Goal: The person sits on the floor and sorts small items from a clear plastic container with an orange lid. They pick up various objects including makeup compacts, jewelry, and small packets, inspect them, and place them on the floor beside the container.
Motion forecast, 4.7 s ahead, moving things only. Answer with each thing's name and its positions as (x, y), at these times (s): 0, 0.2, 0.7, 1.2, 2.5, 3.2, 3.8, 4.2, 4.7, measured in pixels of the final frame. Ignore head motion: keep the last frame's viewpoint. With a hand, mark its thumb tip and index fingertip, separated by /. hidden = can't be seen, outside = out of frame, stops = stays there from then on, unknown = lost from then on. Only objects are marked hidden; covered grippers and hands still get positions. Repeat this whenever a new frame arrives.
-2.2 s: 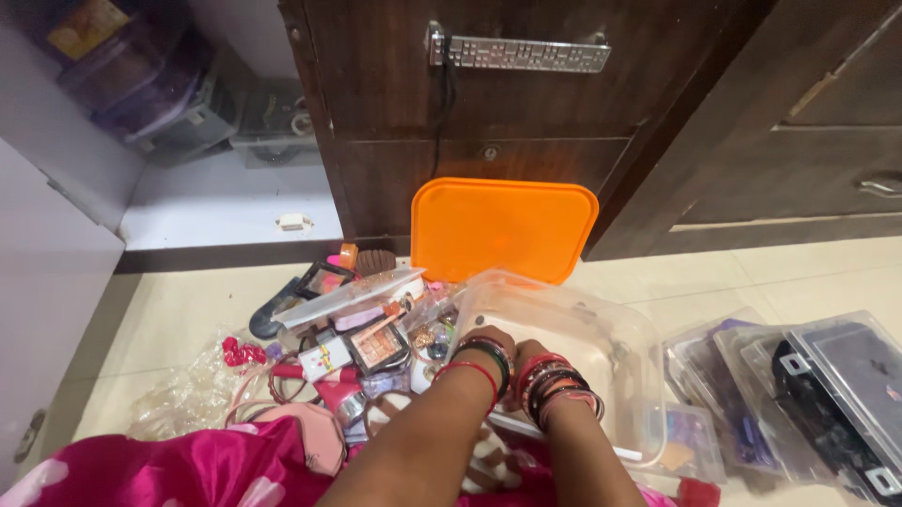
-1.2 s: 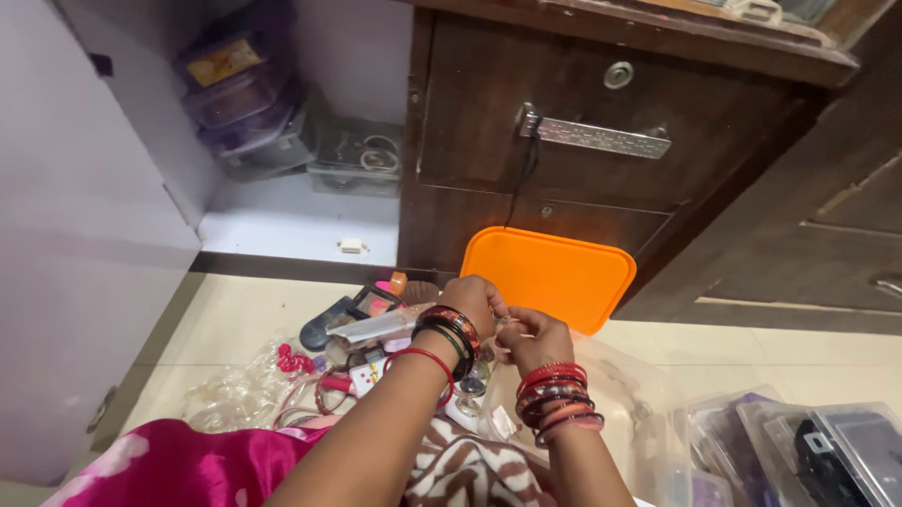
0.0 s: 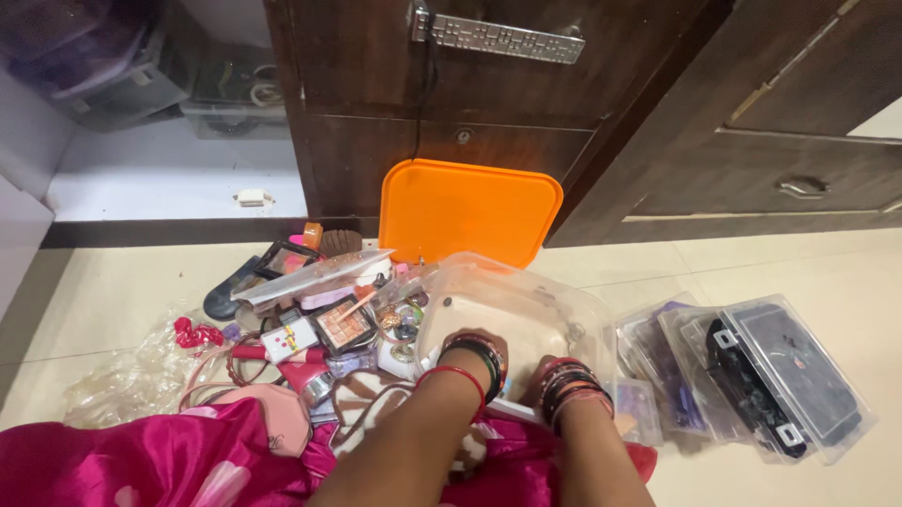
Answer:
long white plastic packet: (513, 410) (512, 416) (515, 410) (519, 401) (389, 261) (411, 285) stops
left hand: (488, 375)/(484, 362) (497, 384)/(481, 372) (535, 394)/(493, 398) (489, 398)/(502, 380) (367, 252)/(373, 230) (468, 365)/(469, 357) (490, 374)/(481, 367) (473, 381)/(463, 370) (500, 322)/(505, 310)
right hand: (533, 412)/(539, 395) (511, 408)/(517, 398) (518, 400)/(518, 407) (517, 358)/(516, 387) (488, 288)/(471, 282) (514, 387)/(524, 371) (487, 399)/(484, 392) (486, 394)/(484, 395) (517, 336)/(508, 320)

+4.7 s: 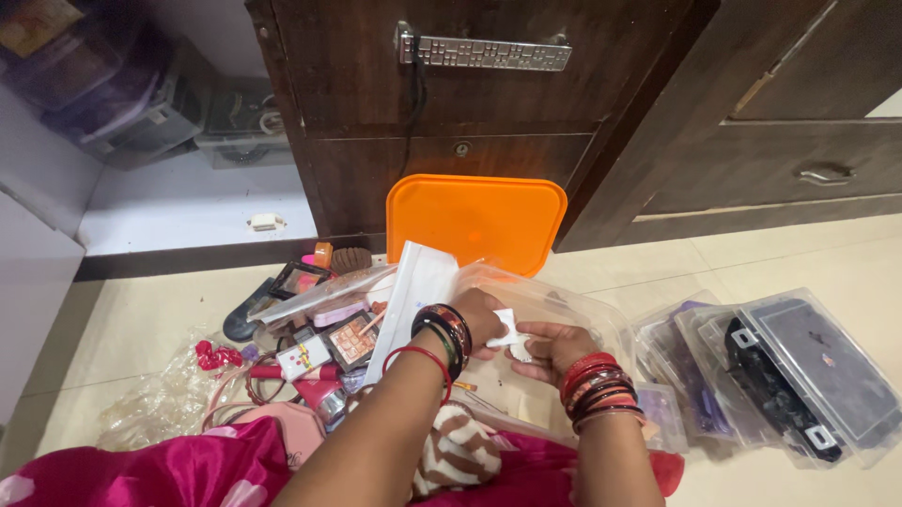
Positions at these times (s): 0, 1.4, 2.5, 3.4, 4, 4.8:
brown and white striped cloth: (458, 451) (458, 451) (458, 451) (458, 451) (458, 451) (402, 363)
small white jewelry card: (509, 334) hidden (472, 316) (394, 330) (377, 318) (414, 306)
left hand: (508, 331)/(513, 318) (465, 402)/(468, 377) (470, 326)/(474, 312) (368, 345)/(387, 307) (349, 347)/(337, 301) (325, 325)/(337, 314)
right hand: (527, 344)/(518, 328) (525, 412)/(521, 403) (491, 324)/(491, 310) (413, 326)/(422, 297) (389, 307)/(394, 292) (408, 308)/(396, 290)

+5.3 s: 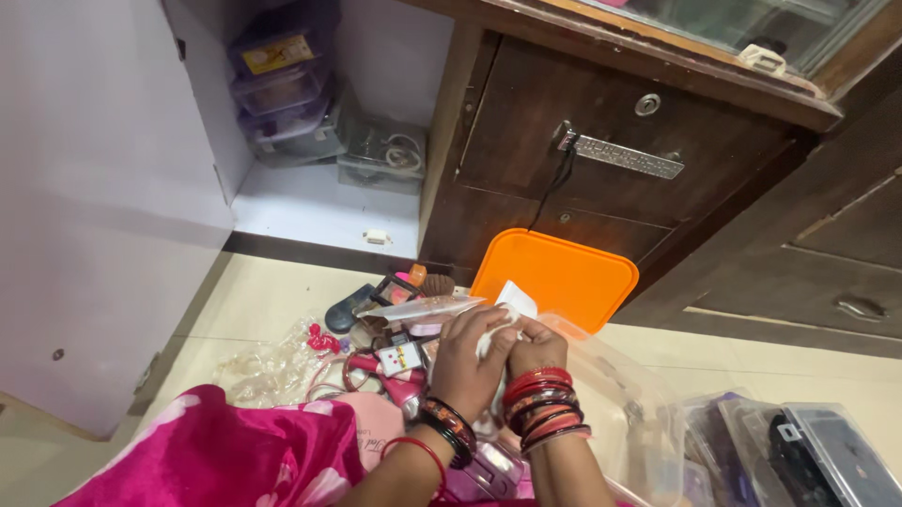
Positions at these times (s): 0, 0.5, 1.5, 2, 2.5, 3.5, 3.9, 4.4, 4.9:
brown and white striped cloth: (493, 369) (485, 365) (470, 357) (557, 361) (537, 394) (577, 433) (550, 432) (598, 403) (602, 389)
small white jewelry card: (520, 335) (520, 344) (529, 357) (597, 396) hidden hidden hidden hidden hidden
left hand: (500, 328)/(492, 313) (470, 330)/(486, 308) (445, 304)/(445, 276) (528, 304)/(522, 304) (604, 367)/(612, 359) (545, 378)/(569, 366) (550, 376)/(564, 361) (554, 414)/(555, 410) (588, 395)/(587, 370)
right hand: (505, 326)/(504, 316) (515, 340)/(518, 327) (525, 352)/(524, 338) (610, 381)/(598, 368) (605, 375)/(609, 356) (598, 445)/(595, 433) (527, 394)/(527, 394) (630, 408)/(620, 401) (623, 402)/(612, 394)

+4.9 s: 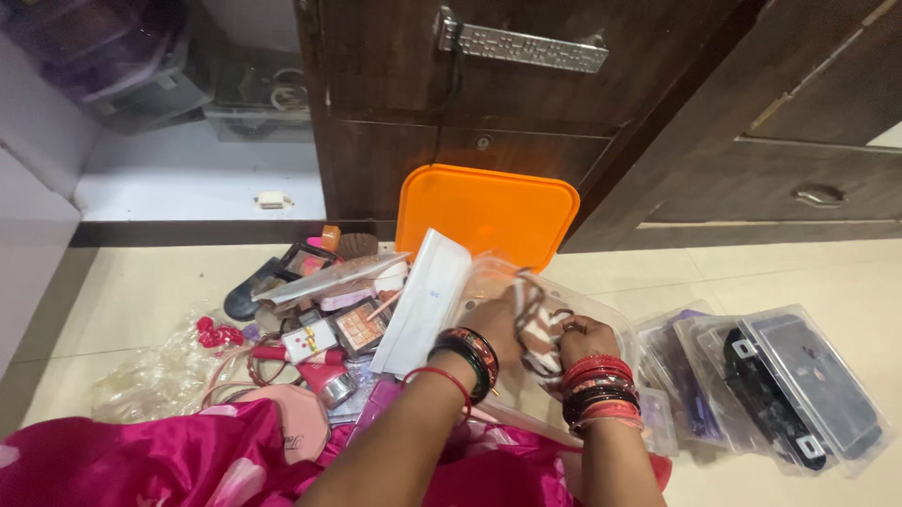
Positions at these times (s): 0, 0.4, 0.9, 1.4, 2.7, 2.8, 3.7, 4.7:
brown and white striped cloth: (543, 331) (549, 333) (390, 302) (345, 306) (397, 311) (390, 337) (424, 385) (448, 350)
long white plastic packet: (423, 303) (423, 303) (423, 303) (416, 251) (486, 259) (490, 272) (528, 306) (547, 305)
left hand: (527, 342)/(526, 313) (548, 360)/(556, 348) (371, 288)/(381, 268) (368, 279)/(377, 258) (456, 331)/(448, 297) (440, 330)/(434, 303) (446, 333)/(453, 313) (469, 354)/(479, 314)
right hand: (572, 337)/(561, 329) (549, 300)/(526, 292) (389, 279)/(366, 276) (406, 266)/(435, 271) (535, 251)/(518, 228) (565, 248)/(546, 218) (569, 336)/(557, 316) (507, 318)/(507, 311)

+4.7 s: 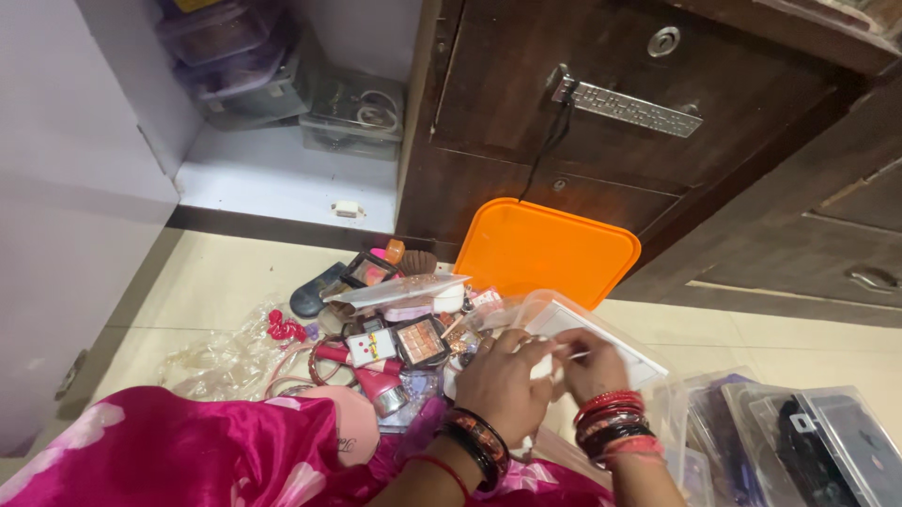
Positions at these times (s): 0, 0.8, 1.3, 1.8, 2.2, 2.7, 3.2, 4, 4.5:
brown and white striped cloth: (538, 373) hidden hidden (445, 362) (467, 364) (532, 319) (470, 306) (550, 370) (554, 377)
white packet of rose-gold jewelry: (397, 290) (372, 290) (359, 286) (476, 313) (494, 298) (485, 267) (614, 344) (602, 350) (583, 348)
left hand: (538, 380)/(550, 343) (443, 313)/(447, 304) (404, 299)/(410, 288) (439, 282)/(461, 295) (469, 307)/(468, 312) (530, 327)/(532, 287) (477, 307)/(477, 275) (560, 381)/(570, 350) (566, 389)/(572, 362)
right hand: (559, 351)/(559, 344) (409, 269)/(407, 250) (390, 281)/(389, 270) (527, 371)/(513, 355) (556, 345)/(549, 311) (540, 344)/(537, 314) (664, 361)/(655, 337) (623, 368)/(664, 352) (607, 377)/(622, 357)

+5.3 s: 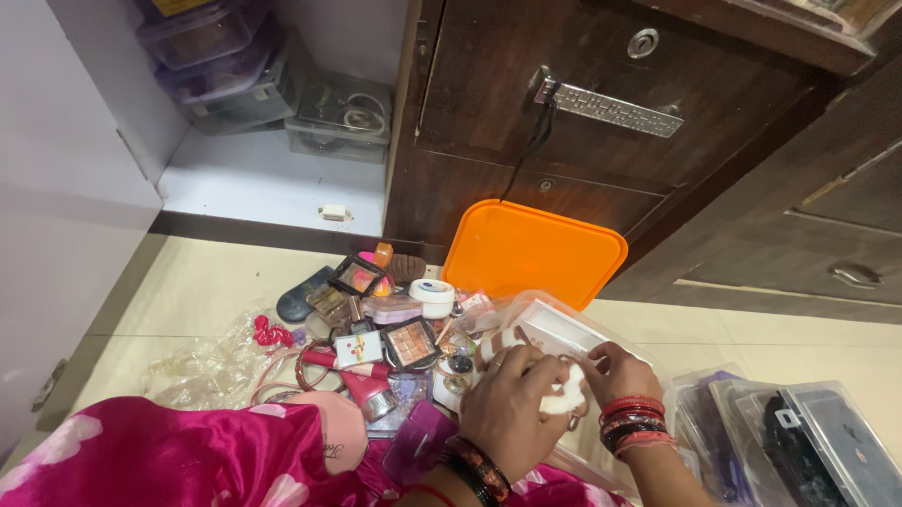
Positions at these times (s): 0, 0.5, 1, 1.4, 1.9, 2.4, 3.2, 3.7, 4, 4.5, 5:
brown and white striped cloth: (561, 390) (558, 391) (546, 378) (449, 335) (405, 299) (346, 300) (444, 333) (449, 329) (482, 351) (463, 341) (467, 347)
white packet of rose-gold jewelry: (550, 346) (541, 344) (575, 361) stops
small lilac plastic box: (392, 307) (392, 307) (392, 307) (392, 307) hidden hidden (476, 360) (487, 351) (512, 354) (541, 363) (507, 366)
left hand: (564, 414)/(560, 377) (563, 414)/(561, 382) (544, 392)/(546, 352) (451, 317)/(452, 308) (404, 275)/(398, 267) (330, 261)/(330, 257) (463, 317)/(452, 295) (464, 345)/(467, 319) (494, 365)/(501, 342) (479, 353)/(470, 326) (482, 352)/(473, 328)
right hand: (582, 363)/(596, 356) (577, 356)/(590, 356) (563, 355)/(559, 350) (458, 307)/(445, 304) (426, 272)/(415, 282) (390, 302)/(394, 292) (452, 390)/(491, 311) (450, 388)/(510, 304) (471, 385)/(511, 313) (520, 392)/(553, 338) (496, 396)/(520, 342)

